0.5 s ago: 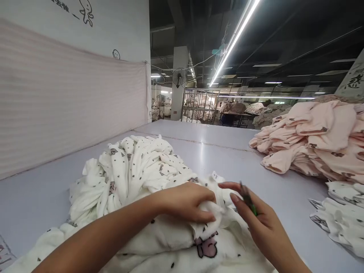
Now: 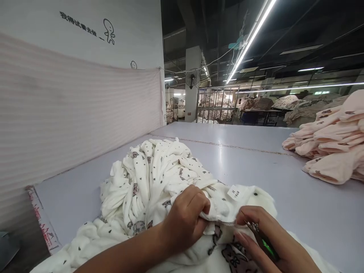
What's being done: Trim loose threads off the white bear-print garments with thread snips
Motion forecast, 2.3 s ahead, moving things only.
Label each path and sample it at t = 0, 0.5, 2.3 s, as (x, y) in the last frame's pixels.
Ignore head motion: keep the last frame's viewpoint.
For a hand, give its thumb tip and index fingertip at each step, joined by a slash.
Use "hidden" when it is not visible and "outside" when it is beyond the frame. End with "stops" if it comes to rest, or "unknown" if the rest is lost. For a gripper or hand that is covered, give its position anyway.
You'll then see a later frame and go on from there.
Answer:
white bear-print garment: (225, 227) (220, 222) (149, 199)
left hand: (197, 213)/(205, 218) (208, 215)/(215, 213) (153, 154)/(154, 163)

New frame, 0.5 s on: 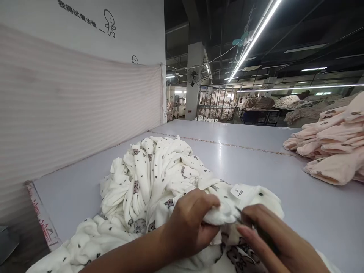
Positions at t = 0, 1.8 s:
white bear-print garment: (227, 224) (152, 198)
left hand: (214, 216)/(222, 215) (155, 151)/(156, 161)

